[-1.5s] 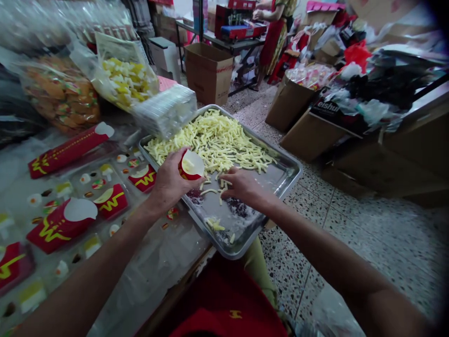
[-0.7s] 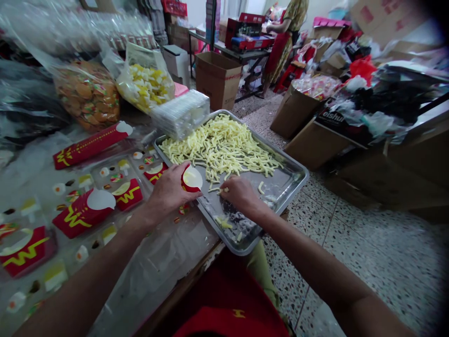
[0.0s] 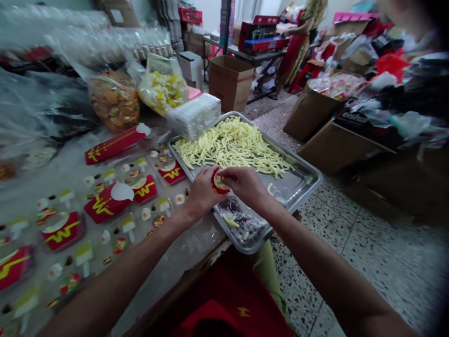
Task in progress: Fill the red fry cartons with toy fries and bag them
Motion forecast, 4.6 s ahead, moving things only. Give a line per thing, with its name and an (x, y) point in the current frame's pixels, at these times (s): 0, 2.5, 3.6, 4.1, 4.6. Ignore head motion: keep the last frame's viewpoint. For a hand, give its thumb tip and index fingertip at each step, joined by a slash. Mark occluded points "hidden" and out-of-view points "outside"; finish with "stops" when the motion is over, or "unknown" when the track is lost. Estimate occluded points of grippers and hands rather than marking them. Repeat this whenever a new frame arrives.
red fry carton: hidden hidden (229, 178) (233, 183) (239, 185)
bunch of yellow toy fries: hidden hidden hidden (276, 177) (265, 188)
left hand: (223, 192)/(220, 169) (175, 190)/(168, 159) (227, 187)/(231, 161) (231, 190)/(235, 166) (239, 193)/(240, 167)
right hand: (223, 182)/(217, 182) (174, 188)/(174, 192) (278, 172)/(264, 173) (280, 179)/(278, 177) (267, 187)/(267, 187)

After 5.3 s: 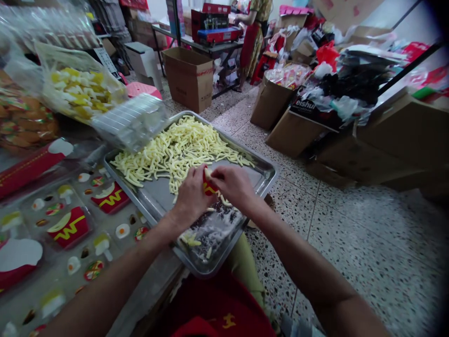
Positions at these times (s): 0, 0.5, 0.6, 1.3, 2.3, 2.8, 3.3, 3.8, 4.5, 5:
red fry carton: (209, 183) (188, 176) (179, 178) (177, 184) (190, 194) (210, 181) (199, 164) (187, 174) (189, 193) (192, 205)
bunch of yellow toy fries: hidden hidden hidden (222, 175) (216, 178) (212, 176) (199, 175) (186, 174) (187, 189) (191, 203)
bunch of yellow toy fries: hidden hidden hidden hidden hidden hidden hidden (222, 194) (227, 199) (210, 187)
left hand: (212, 191)/(206, 164) (196, 184)/(183, 156) (191, 187)/(174, 160) (191, 191)/(176, 162) (196, 204)/(184, 175) (218, 192)/(208, 167) (208, 177)/(200, 148) (197, 185)/(185, 157) (200, 203)/(188, 173) (199, 218)/(188, 188)
right hand: (212, 178)/(213, 184) (208, 171)/(204, 173) (218, 177)/(211, 177) (231, 168)/(219, 174) (222, 176)/(218, 174) (217, 177)/(214, 178) (203, 166)/(197, 162) (221, 184)/(224, 182) (227, 205)/(229, 197) (210, 195)/(211, 196)

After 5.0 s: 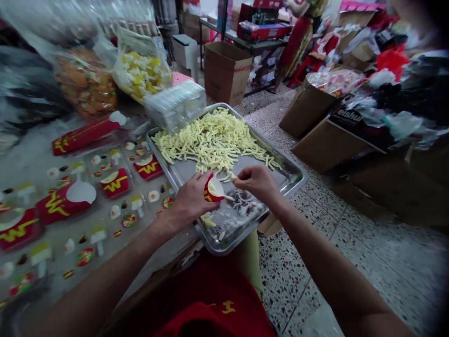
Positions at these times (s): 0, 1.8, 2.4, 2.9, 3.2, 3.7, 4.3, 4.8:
red fry carton: (213, 189) outside hidden hidden hidden hidden hidden hidden
red fry carton: hidden hidden hidden hidden (227, 173) (238, 177) (247, 170) (241, 164)
short stack of red fry cartons: (66, 201) (57, 208) (78, 180) hidden hidden hidden (79, 191) (79, 191)
bunch of yellow toy fries: hidden hidden hidden (270, 159) (260, 154) (246, 169) (248, 166) (242, 160)
left hand: (219, 202)/(213, 173) (73, 222)/(46, 191) unknown
right hand: (232, 184)/(232, 185) (59, 202)/(77, 207) (87, 191)/(94, 189) (273, 156)/(272, 160) (259, 157)/(265, 159) (248, 171)/(247, 170) (256, 168)/(246, 163) (248, 159)/(245, 154)

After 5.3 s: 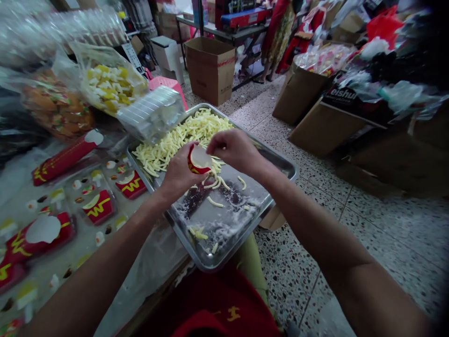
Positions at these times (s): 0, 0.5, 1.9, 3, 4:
red fry carton: (199, 159) (179, 179) (210, 189) (173, 190) (181, 200)
bunch of yellow toy fries: (202, 173) (176, 181) hidden hidden hidden
left hand: (207, 172)/(199, 145) (192, 192)/(181, 159) (213, 198)/(213, 177) (188, 200)/(173, 174) (195, 206)/(184, 187)
right hand: (217, 157)/(206, 160) (223, 188)/(225, 189) (212, 195)/(208, 198) (232, 185)/(231, 186) (187, 201)/(187, 208)

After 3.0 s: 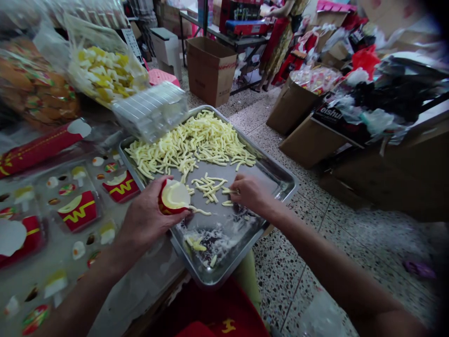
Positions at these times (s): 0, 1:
red fry carton: (174, 197) (183, 209)
left hand: (191, 209)/(175, 178) (197, 216)/(187, 194)
right hand: (234, 193)/(233, 194) (190, 210)/(190, 218)

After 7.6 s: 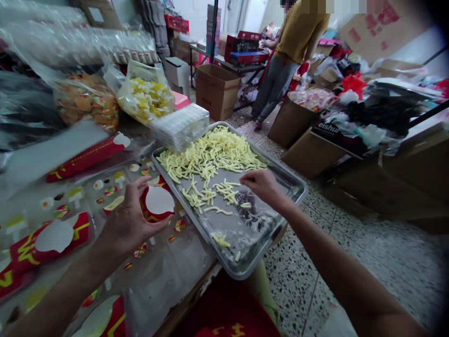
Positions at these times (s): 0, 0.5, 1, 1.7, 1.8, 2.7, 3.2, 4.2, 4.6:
red fry carton: (157, 203) (171, 206) (195, 200) (201, 199) (207, 194) (220, 174) (187, 182) (198, 207) (225, 212)
bunch of yellow toy fries: hidden (234, 207) (231, 188) (227, 186) (229, 184) hidden hidden hidden hidden
bunch of yellow toy fries: hidden hidden hidden hidden hidden (227, 208) (227, 208) (220, 217) hidden
left hand: (172, 214)/(150, 179) (181, 217)/(169, 182) (203, 210)/(194, 178) (206, 210)/(201, 182) (211, 205)/(204, 180) (231, 185)/(220, 157) (202, 195)/(187, 167) (206, 221)/(200, 188) (228, 221)/(230, 205)
right hand: (244, 180)/(241, 182) (238, 208)/(239, 206) (234, 188)/(237, 187) (234, 187)/(230, 186) (235, 186)/(232, 183) (235, 171)/(231, 160) (234, 204)/(230, 204) (229, 220)/(226, 223) (229, 213)/(230, 218)

